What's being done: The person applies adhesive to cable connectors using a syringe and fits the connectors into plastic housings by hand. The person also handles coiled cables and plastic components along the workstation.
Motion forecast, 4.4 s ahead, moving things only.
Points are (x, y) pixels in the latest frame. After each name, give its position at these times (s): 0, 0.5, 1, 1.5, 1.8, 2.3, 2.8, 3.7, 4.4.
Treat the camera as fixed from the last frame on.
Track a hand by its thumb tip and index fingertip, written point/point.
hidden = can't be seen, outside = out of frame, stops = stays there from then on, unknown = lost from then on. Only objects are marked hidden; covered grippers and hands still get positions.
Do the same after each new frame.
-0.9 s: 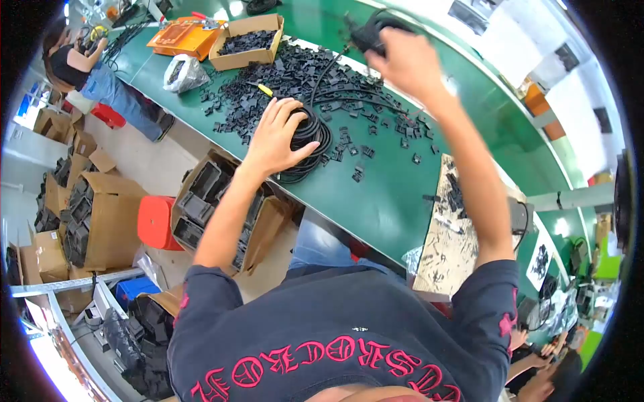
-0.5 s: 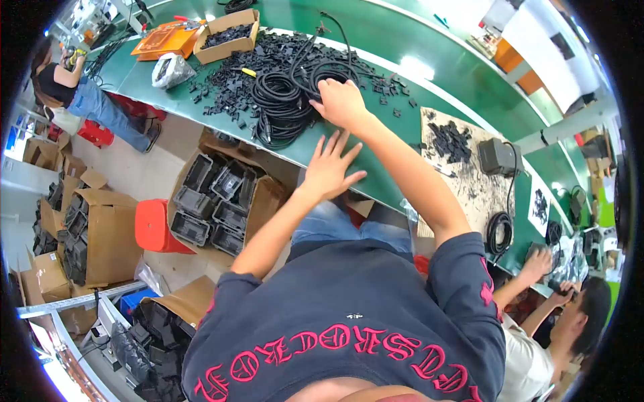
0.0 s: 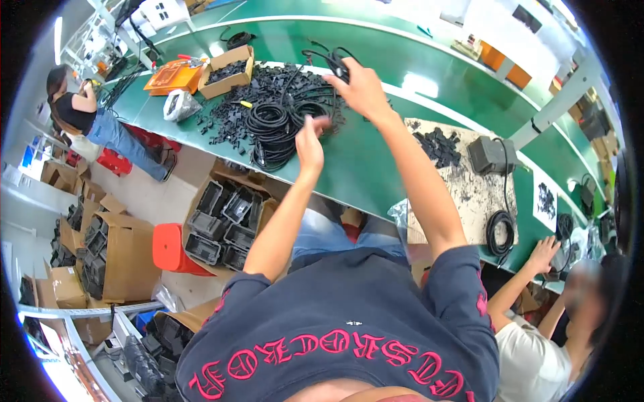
coiled black cable with red wire tip: (340, 66) (441, 215) (368, 240) (346, 208) (354, 206) (357, 213) (357, 215) (360, 218) (362, 215)
small flat black plastic piece: (403, 155) (403, 155) (403, 155) (400, 145) (375, 155) (377, 181) (376, 183) (360, 199) (361, 202)
left hand: (314, 116)/(333, 122) (270, 73)/(296, 75) (323, 174)/(331, 175) (336, 171)/(348, 174) (355, 170)/(365, 175) (368, 183)/(369, 185) (369, 197)/(377, 185) (358, 203)/(360, 183) (359, 195)/(358, 183)
right hand: (326, 80)/(341, 72) (413, 225)/(435, 213) (386, 224)/(387, 215) (397, 148)/(399, 144) (376, 156)/(374, 148) (375, 180)/(371, 167) (375, 181)/(369, 171) (369, 194)/(367, 183) (373, 199)/(372, 190)

